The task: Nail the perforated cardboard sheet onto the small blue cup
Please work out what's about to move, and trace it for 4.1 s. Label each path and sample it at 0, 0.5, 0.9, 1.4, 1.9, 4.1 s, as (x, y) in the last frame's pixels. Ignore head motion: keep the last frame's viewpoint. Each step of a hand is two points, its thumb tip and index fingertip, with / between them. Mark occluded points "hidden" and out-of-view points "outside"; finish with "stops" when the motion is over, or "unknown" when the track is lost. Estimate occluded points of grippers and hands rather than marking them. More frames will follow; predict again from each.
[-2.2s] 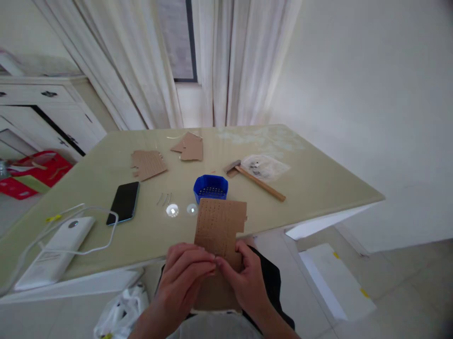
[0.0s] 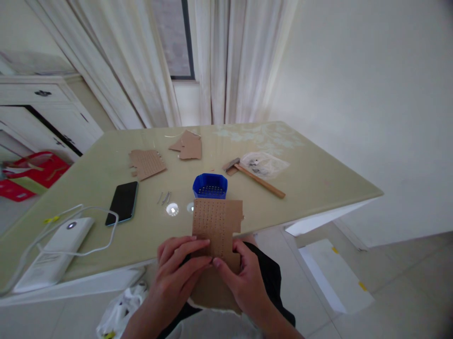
large perforated cardboard sheet: (217, 252) (220, 255) (220, 252) (216, 256) (212, 249) (211, 261)
thin metal nail: (212, 259) (167, 192) (166, 195) hidden hidden hidden
left hand: (199, 259)/(207, 259) (164, 195)/(165, 195) (163, 191)/(162, 188) (204, 257)/(214, 257) (202, 251)/(207, 245) unknown
right hand: (216, 259)/(223, 256) (219, 260)/(223, 257) (220, 255)/(224, 252) (226, 254)/(223, 245) (217, 250)/(222, 250) (220, 258)/(220, 256)

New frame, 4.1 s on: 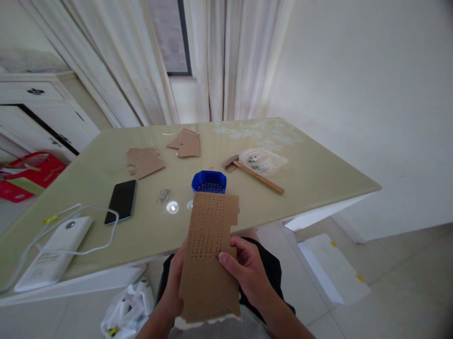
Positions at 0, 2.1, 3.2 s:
large perforated cardboard sheet: (211, 257) (214, 256) (218, 173)
right hand: (220, 254)/(220, 253) (227, 248)/(222, 251) (219, 171)/(221, 169)

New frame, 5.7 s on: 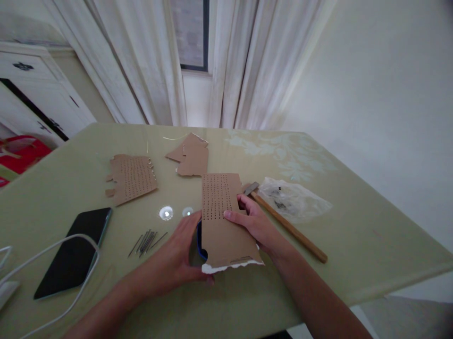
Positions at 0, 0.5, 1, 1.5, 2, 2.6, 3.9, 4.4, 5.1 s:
large perforated cardboard sheet: (225, 219) (225, 219) (222, 222) (220, 225) stops
wooden-handled hammer: (282, 219) (282, 219) (282, 219) (282, 219) (282, 219) (282, 219) (281, 219) (287, 217) (263, 231)
small blue cup: (205, 243) (197, 256) stops
thin metal nail: hidden hidden (177, 221) (187, 216) (192, 221) (193, 223) (196, 225) (197, 225) (199, 221)
left hand: (203, 266)/(206, 213) (164, 238)/(163, 240) (178, 223)/(179, 223) (183, 215)/(184, 215) (191, 219)/(188, 219) (193, 221)/(190, 222) (190, 223)/(192, 225) (192, 224)/(193, 225) (195, 225)/(198, 221)
right hand: (223, 212)/(225, 202) (223, 212)/(224, 202) (219, 215)/(220, 205) (216, 218)/(217, 206) (215, 223)/(217, 208) (214, 223)/(217, 208) (257, 197)/(264, 198) (263, 196)/(264, 202) (216, 221)/(231, 228)

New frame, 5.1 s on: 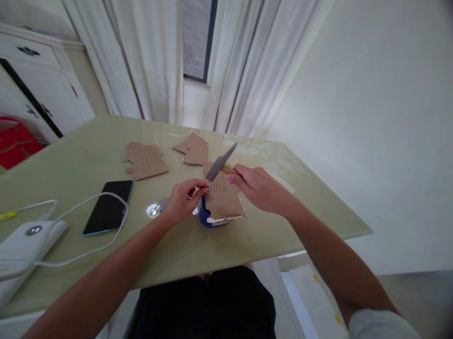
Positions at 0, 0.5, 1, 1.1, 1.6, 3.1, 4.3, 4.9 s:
wooden-handled hammer: (253, 183) (251, 188) (252, 187) (252, 193) (256, 157) (243, 176) (241, 178) (243, 163)
left hand: (207, 189)/(208, 190) (207, 190)/(208, 192) (206, 191)/(207, 193) (206, 190)/(207, 192) (215, 200)/(205, 176) (207, 196)/(209, 184) (208, 196)/(206, 180) (209, 195)/(207, 180)
right hand: (227, 178)/(234, 186) (223, 180)/(229, 186) (223, 181)/(228, 187) (223, 182)/(229, 189) (233, 153)/(242, 163) (215, 181)/(220, 185) (215, 183)/(210, 184) (218, 166)/(223, 175)

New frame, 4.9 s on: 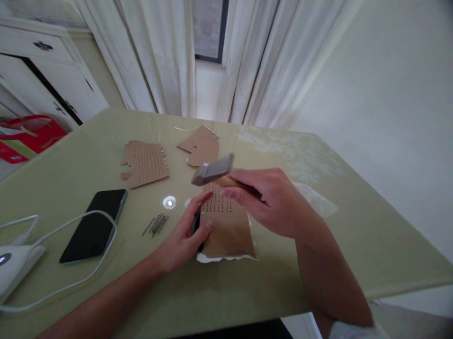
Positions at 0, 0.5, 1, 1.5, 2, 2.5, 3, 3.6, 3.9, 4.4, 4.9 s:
large perforated cardboard sheet: (226, 213) (225, 214) (225, 215) (229, 217) (228, 222) stops
wooden-handled hammer: (263, 195) (259, 206) (271, 196) (414, 299) (348, 268) (327, 252) (320, 266) (289, 272) (286, 270) stops
left hand: (212, 219)/(212, 193) (213, 224)/(210, 191) (211, 223)/(201, 186) (219, 227)/(216, 195) (218, 230)/(213, 192) (216, 227)/(212, 191) (217, 228)/(212, 190) (211, 218)/(208, 187) (155, 206)/(154, 206) (141, 220)/(142, 222) (203, 187)/(200, 185)
right hand: (221, 189)/(230, 198) (216, 207)/(219, 210) (229, 185)/(232, 189) outside/(394, 264) (377, 254)/(329, 240) (345, 235)/(309, 236) (312, 238)/(298, 248) (269, 251)/(275, 268) (269, 251)/(272, 268) (268, 252)/(273, 269) (268, 252)/(276, 270)

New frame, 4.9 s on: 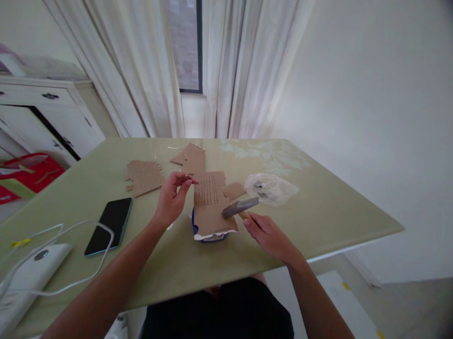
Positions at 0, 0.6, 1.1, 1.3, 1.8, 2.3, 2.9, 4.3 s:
wooden-handled hammer: (256, 229) (258, 230) (260, 230) (260, 230) (260, 230) (261, 230) (261, 231) (240, 190)
thin metal nail: (193, 180) (202, 201) stops
left hand: (192, 180)/(190, 181) (200, 199)/(200, 200) (200, 200)/(199, 202) (200, 199)/(200, 203) (200, 200)/(200, 202) (200, 200)/(200, 202) stops
right hand: (242, 218)/(251, 233) (243, 219)/(253, 234) (243, 218)/(254, 233) (243, 218)/(253, 233) (243, 219)/(253, 233) (243, 220)/(253, 234) (243, 219)/(253, 234) (208, 183)/(228, 197)

